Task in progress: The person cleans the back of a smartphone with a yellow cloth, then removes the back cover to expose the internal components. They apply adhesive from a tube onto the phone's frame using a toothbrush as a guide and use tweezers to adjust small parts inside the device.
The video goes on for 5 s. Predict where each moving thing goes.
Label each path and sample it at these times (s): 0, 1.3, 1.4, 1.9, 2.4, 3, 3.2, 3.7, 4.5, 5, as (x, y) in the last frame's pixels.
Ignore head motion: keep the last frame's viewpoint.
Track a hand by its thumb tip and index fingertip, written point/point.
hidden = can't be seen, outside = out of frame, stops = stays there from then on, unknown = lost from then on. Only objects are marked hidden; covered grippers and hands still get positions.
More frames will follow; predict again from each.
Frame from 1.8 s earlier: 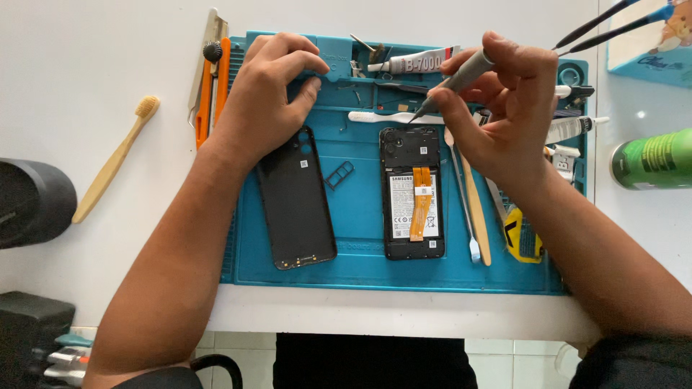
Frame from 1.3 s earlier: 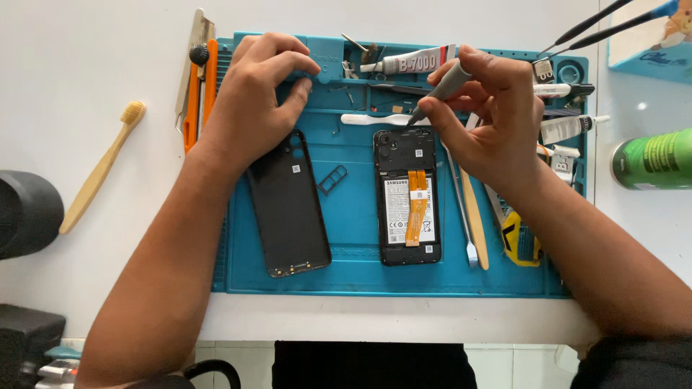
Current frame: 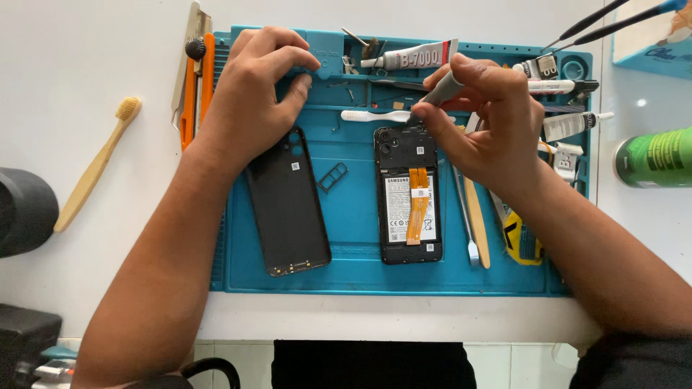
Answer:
gray precision screwdriver: (438, 94) (437, 97) (437, 98) (422, 99) (428, 98) (429, 97) (429, 99) (433, 96) (429, 102) (429, 102)
right hand: (421, 117)/(460, 74) (419, 116)/(459, 76) (418, 116)/(457, 76) (420, 116)/(430, 75) (412, 134)/(444, 73) (425, 116)/(444, 71) (445, 103)/(450, 76) (410, 124)/(443, 72) (418, 127)/(446, 79) (449, 114)/(450, 75)

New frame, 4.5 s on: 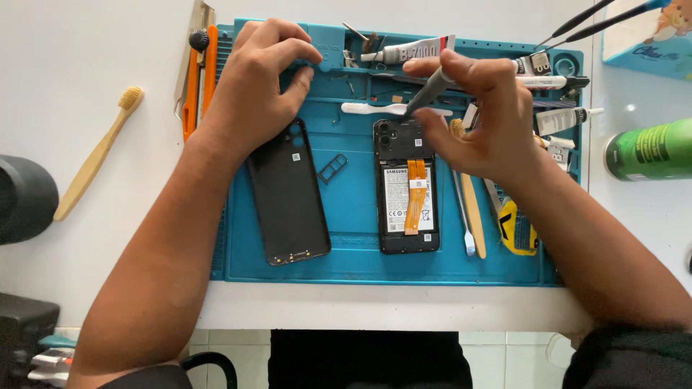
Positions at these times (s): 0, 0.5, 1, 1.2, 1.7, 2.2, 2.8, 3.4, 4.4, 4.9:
gray precision screwdriver: (428, 92) (427, 92) (432, 86) (459, 75) (462, 79) (457, 83) (447, 92) (448, 87) (451, 87) (453, 85)
right hand: (417, 118)/(445, 69) (447, 106)/(448, 65) (413, 121)/(452, 60) (438, 95)/(495, 42) (442, 95)/(490, 46) (437, 98)/(483, 51) (444, 109)/(466, 77) (445, 102)/(465, 63) (454, 106)/(471, 58) (432, 107)/(467, 57)

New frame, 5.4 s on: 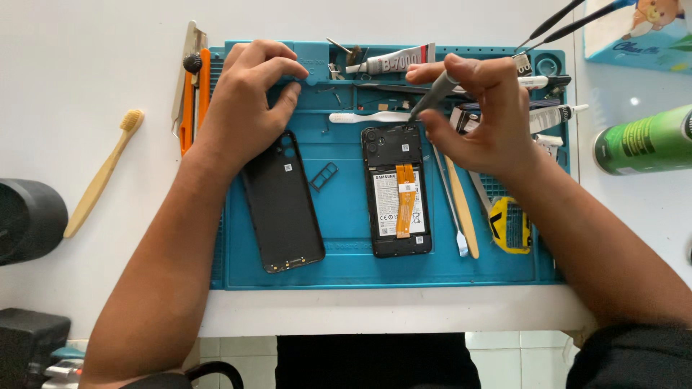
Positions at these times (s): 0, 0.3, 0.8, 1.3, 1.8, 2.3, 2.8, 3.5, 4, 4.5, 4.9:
gray precision screwdriver: (432, 95) (434, 96) (441, 90) (460, 73) (489, 30) (527, 96) (508, 162) (487, 168) stops
left hand: (298, 87)/(304, 74) (297, 87)/(305, 74) (297, 86)/(303, 76) (295, 85)/(302, 72) (296, 85)/(303, 75) (297, 86)/(303, 76) (298, 86)/(306, 73) (298, 86)/(310, 78) (292, 84)/(301, 77) (275, 78)/(283, 69) (277, 85)/(289, 77)
right hand: (423, 120)/(451, 70) (419, 119)/(452, 71) (437, 106)/(459, 59) (448, 82)/(494, 40) (474, 18)/outside (521, 107)/(550, 107) (504, 170)/(523, 180) (656, 164)/(639, 168) (591, 248)/(580, 254) (580, 245)/(570, 249) (577, 240)/(569, 243)

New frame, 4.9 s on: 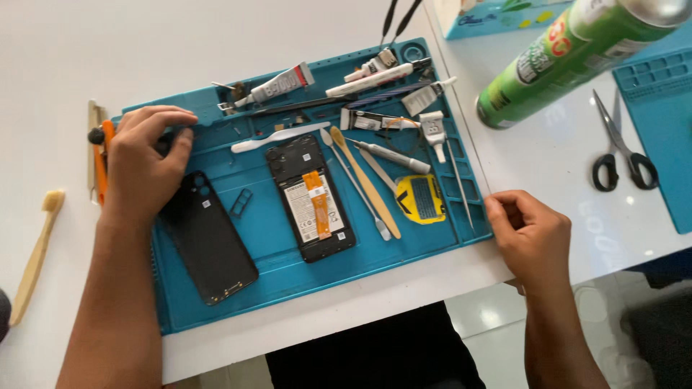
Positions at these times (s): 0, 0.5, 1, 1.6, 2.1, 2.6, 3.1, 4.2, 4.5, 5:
curved metal tweezers: (379, 172) (379, 172) (379, 172) (384, 172) (418, 118) (399, 98) (359, 111) (351, 115) (357, 105) (361, 104)
left hand: (186, 130)/(195, 121) (171, 128)/(193, 118) (170, 122)/(194, 115) (169, 126)/(196, 118) (171, 124)/(197, 118) (172, 122)/(197, 115) (173, 121)/(196, 119) (174, 119)/(195, 117) (173, 120)/(195, 118) (252, 155)/(246, 130)
right hand: (491, 202)/(487, 206) (496, 200)/(495, 203) (503, 200)/(501, 203) (387, 189)/(404, 187) (413, 127)/(425, 127) (396, 103)/(391, 94) (355, 126)/(351, 110) (347, 129)/(343, 112) (349, 118)/(348, 103) (352, 114)/(355, 103)

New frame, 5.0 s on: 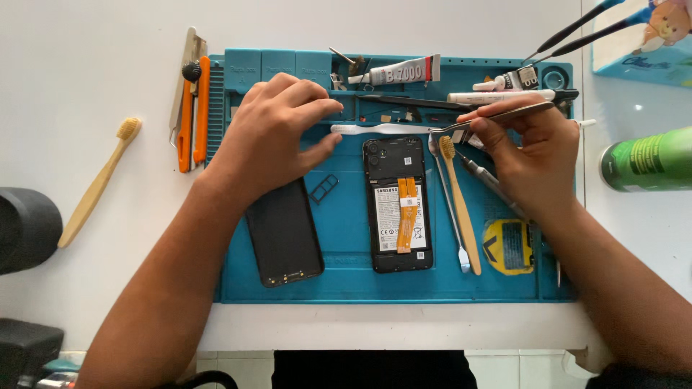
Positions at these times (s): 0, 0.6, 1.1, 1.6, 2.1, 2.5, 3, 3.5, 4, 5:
curved metal tweezers: (493, 118) (493, 118) (497, 116) (487, 113) (474, 118) (495, 142) (482, 167) (486, 148) (480, 152) (479, 153)
white toothbrush: (386, 129) (388, 129) (319, 79) (313, 102) stops
left hand: (340, 139)/(341, 109) (344, 130)/(341, 132) (266, 94)/(265, 88) (242, 59)/(239, 71) (219, 37)/(232, 65) stops
right hand: (473, 125)/(480, 113) (476, 126)/(486, 111) (478, 122)/(488, 107) (470, 120)/(477, 104) (454, 124)/(463, 110) (471, 148)/(483, 136) (462, 172)/(472, 172) (470, 159)/(474, 141) (463, 163)/(465, 146) (461, 165)/(464, 148)

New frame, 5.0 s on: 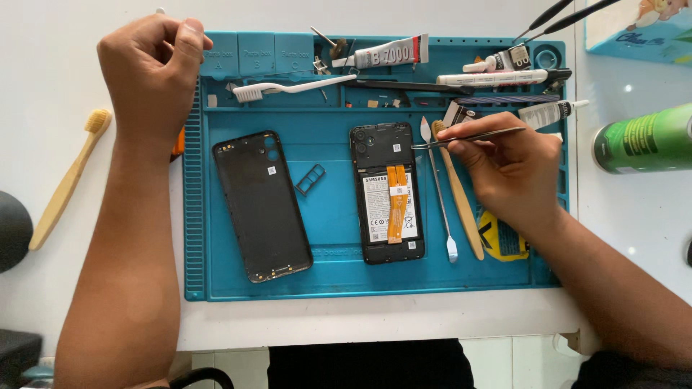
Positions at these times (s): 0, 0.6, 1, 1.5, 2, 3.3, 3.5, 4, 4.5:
curved metal tweezers: (469, 138) (468, 137) (470, 94) (491, 120) (468, 145) stops
right hand: (451, 151)/(454, 133) (452, 149)/(453, 132) (446, 102)/(454, 91) (465, 132)/(475, 115) (458, 160)/(456, 140) stops

